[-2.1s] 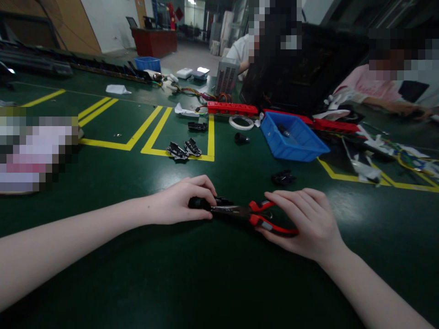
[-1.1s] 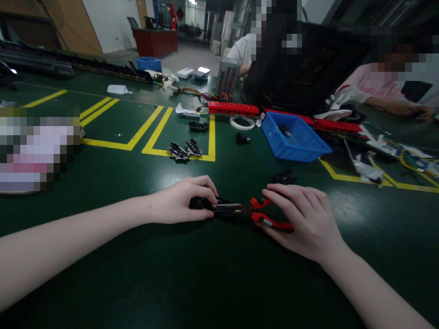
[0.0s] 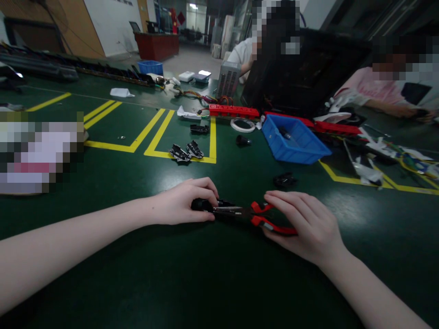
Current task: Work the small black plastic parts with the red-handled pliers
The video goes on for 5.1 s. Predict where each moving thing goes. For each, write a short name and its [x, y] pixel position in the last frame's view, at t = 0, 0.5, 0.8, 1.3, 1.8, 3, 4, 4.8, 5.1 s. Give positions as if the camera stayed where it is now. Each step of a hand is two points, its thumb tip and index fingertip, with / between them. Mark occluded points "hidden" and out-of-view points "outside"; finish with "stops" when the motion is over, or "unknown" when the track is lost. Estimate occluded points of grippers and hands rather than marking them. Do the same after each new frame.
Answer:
right hand: [268, 217]/[265, 197] [265, 217]/[260, 193] [265, 219]/[261, 197] [262, 221]/[259, 198] [264, 220]/[260, 197] [260, 223]/[257, 202] [262, 227]/[259, 205] [262, 223]/[260, 202] [262, 224]/[261, 202]

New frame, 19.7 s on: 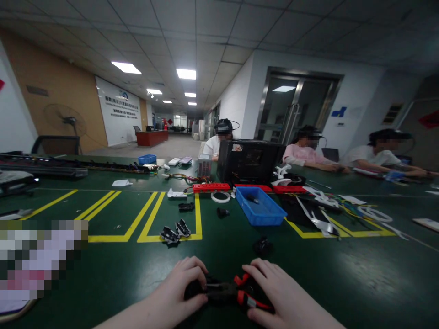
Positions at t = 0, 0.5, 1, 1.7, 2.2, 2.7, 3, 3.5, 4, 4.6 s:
red-handled needle-nose pliers: [240, 290] [242, 290] [244, 280] [242, 286] [245, 283] [242, 289] [240, 289] [238, 292] [239, 288] [237, 286]
left hand: [203, 299]/[206, 293] [203, 302]/[206, 295] [198, 293]/[207, 294] [202, 300]/[205, 297] [205, 306]/[203, 302] [205, 304]/[203, 299] [206, 304]/[203, 300] [205, 305]/[204, 300] [204, 298]/[205, 293] [203, 292]/[214, 277]
right hand: [256, 311]/[242, 268] [256, 306]/[245, 267] [249, 290]/[246, 258] [247, 295]/[244, 263] [249, 295]/[247, 262] [246, 300]/[243, 268] [245, 301]/[242, 269] [243, 304]/[242, 275] [244, 298]/[243, 274] [247, 292]/[242, 268]

